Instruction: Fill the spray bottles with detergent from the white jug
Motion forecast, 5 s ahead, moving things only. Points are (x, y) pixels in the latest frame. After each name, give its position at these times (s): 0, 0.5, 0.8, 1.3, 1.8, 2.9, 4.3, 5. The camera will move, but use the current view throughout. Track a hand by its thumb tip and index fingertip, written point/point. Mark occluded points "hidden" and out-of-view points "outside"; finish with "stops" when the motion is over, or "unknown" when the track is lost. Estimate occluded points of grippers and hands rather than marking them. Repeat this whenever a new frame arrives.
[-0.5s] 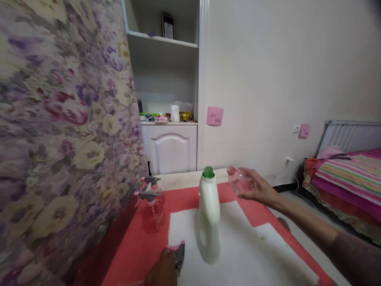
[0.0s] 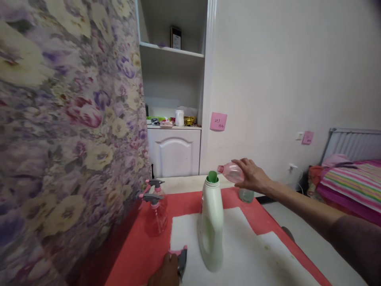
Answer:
clear pink spray bottle body: (233, 172) (229, 170) (230, 169) (230, 168) stops
right hand: (239, 182)/(232, 163) (239, 177)/(227, 159) (239, 176)/(227, 158) (239, 175)/(227, 158) (239, 175)/(227, 158) (241, 173)/(228, 157) (241, 170)/(226, 156) (242, 167)/(225, 156)

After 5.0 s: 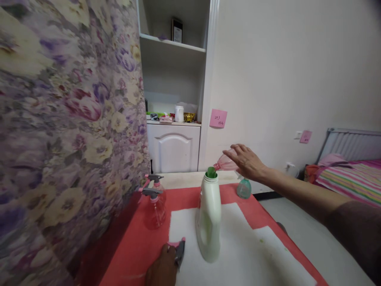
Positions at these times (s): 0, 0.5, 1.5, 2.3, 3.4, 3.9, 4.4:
clear pink spray bottle body: (227, 162) (226, 162) (220, 160) (220, 165) (259, 251) (254, 259) (255, 260)
gray and pink trigger spray head: (179, 252) (179, 252) (180, 252) (180, 252) (182, 246) (180, 238) (225, 231)
left hand: (169, 265)/(176, 258) (168, 266)/(176, 259) (170, 263)/(176, 256) (170, 262)/(176, 255) (172, 255)/(175, 257) (177, 250)/(176, 245) (242, 243)/(232, 247)
right hand: (240, 164)/(224, 153) (240, 160)/(223, 152) (229, 158)/(212, 154) (227, 166)/(213, 159) (263, 269)/(256, 232) outside/(251, 239) outside/(252, 239)

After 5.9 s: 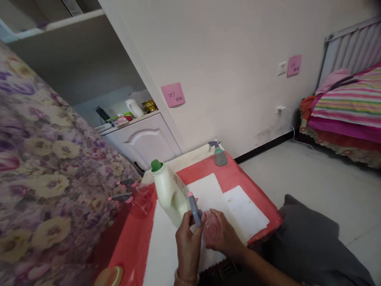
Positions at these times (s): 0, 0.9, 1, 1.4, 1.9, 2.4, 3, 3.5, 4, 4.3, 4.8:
left hand: (204, 217)/(201, 215) (205, 218)/(202, 216) (205, 218)/(202, 215) (204, 222)/(202, 215) (195, 209)/(197, 214) (199, 207)/(200, 215) stops
right hand: (209, 246)/(211, 210) (212, 244)/(211, 209) (211, 228)/(209, 205) (201, 220)/(194, 216) (202, 219)/(199, 218) (202, 222)/(201, 219) (200, 222)/(202, 214) (199, 225)/(197, 218) (200, 221)/(203, 215) (201, 222)/(201, 217) (201, 224)/(201, 214)

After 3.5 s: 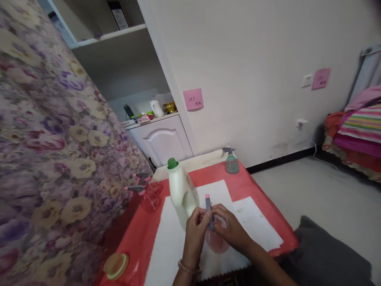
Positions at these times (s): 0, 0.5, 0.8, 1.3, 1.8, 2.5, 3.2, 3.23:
clear pink spray bottle body: (217, 238) (217, 238) (217, 238) (217, 238) (218, 236) (223, 235) (220, 251) (220, 252)
gray and pink trigger spray head: (209, 212) (209, 212) (209, 211) (210, 211) (209, 210) (214, 211) (217, 224) (216, 224)
left hand: (211, 211)/(210, 218) (211, 211)/(210, 219) (212, 212)/(210, 218) (212, 211)/(211, 218) (202, 214)/(209, 214) (222, 244)/(214, 220) (228, 268)/(215, 231) (227, 271)/(214, 232)
right hand: (209, 227)/(208, 220) (211, 224)/(214, 218) (211, 224)/(211, 220) (211, 227)/(212, 217) (219, 236)/(218, 214) (236, 236)/(224, 216) (228, 240)/(219, 229) (227, 241)/(219, 230)

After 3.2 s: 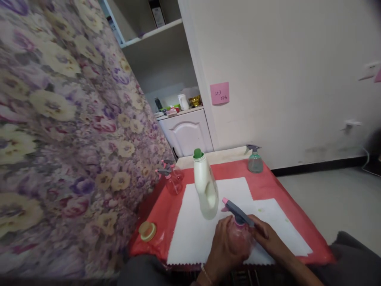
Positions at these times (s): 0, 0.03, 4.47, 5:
clear pink spray bottle body: (240, 238) (239, 238) (170, 195) (170, 195)
gray and pink trigger spray head: (238, 213) (237, 213) (158, 183) (158, 183)
gray trigger spray head: (254, 149) (254, 149) (232, 202) (231, 203)
left hand: (246, 254)/(234, 219) (246, 256)/(233, 219) (203, 222)/(201, 213) (212, 227)/(211, 220)
right hand: (248, 229)/(239, 219) (248, 230)/(239, 219) (238, 235)/(238, 205) (240, 239)/(241, 207)

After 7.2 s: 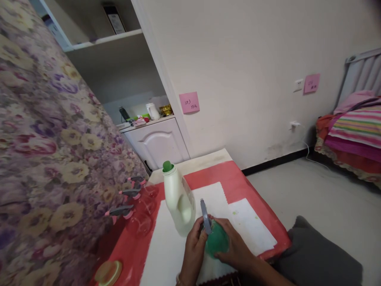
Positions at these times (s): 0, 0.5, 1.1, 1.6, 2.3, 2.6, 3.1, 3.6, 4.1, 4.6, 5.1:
gray trigger spray head: (205, 217) (205, 213) (206, 212) (206, 212) (205, 210) (204, 211) (202, 211) (206, 218) (195, 211) (195, 215) (185, 240)
left hand: (209, 227)/(209, 217) (209, 219)/(211, 220) (209, 216)/(209, 223) (208, 218)/(210, 221) (208, 217)/(210, 219) (207, 217)/(209, 220) (206, 216)/(208, 219) (210, 229)/(209, 216) (204, 222)/(199, 213) (200, 229)/(197, 215) (189, 255)/(191, 232)
right hand: (216, 253)/(213, 221) (215, 246)/(212, 221) (207, 226)/(210, 224) (206, 232)/(208, 221) (211, 229)/(207, 223) (209, 228)/(206, 222) (208, 245)/(207, 216) (212, 254)/(209, 218) (212, 257)/(211, 219) (214, 259)/(214, 220) (216, 261)/(217, 221)

